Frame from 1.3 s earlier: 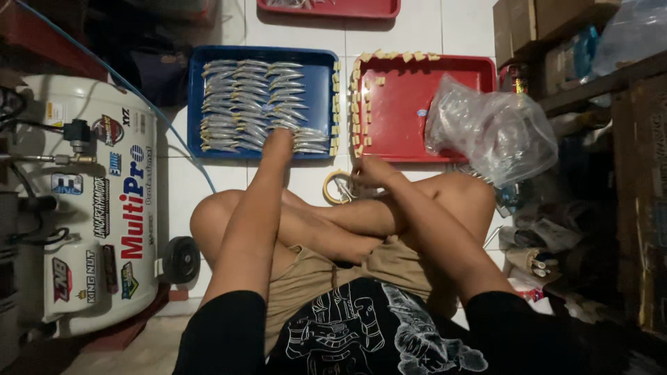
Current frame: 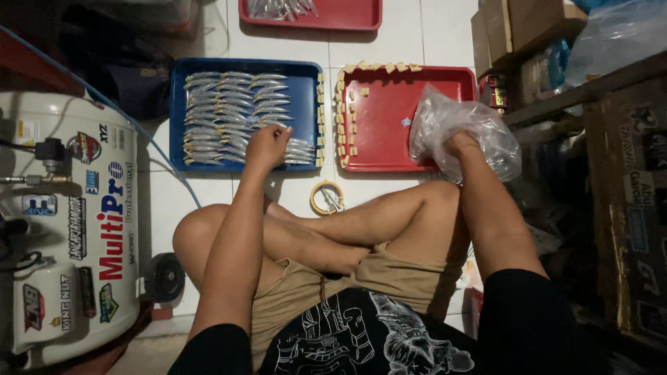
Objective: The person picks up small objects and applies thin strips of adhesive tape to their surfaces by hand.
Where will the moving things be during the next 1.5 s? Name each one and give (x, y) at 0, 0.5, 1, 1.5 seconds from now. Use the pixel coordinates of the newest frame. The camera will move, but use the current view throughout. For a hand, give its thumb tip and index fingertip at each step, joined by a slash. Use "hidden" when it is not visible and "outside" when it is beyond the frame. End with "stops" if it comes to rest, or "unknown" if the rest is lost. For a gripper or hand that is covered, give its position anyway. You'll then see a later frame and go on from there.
small silver fishing lure: hidden hidden (373, 200) (362, 220)
left hand: (292, 130)/(288, 137) (293, 129)/(291, 134) (371, 203)/(379, 188) (361, 224)/(374, 205)
right hand: (438, 134)/(444, 135) (488, 151)/(493, 153) (366, 200)/(360, 192) (352, 214)/(350, 201)

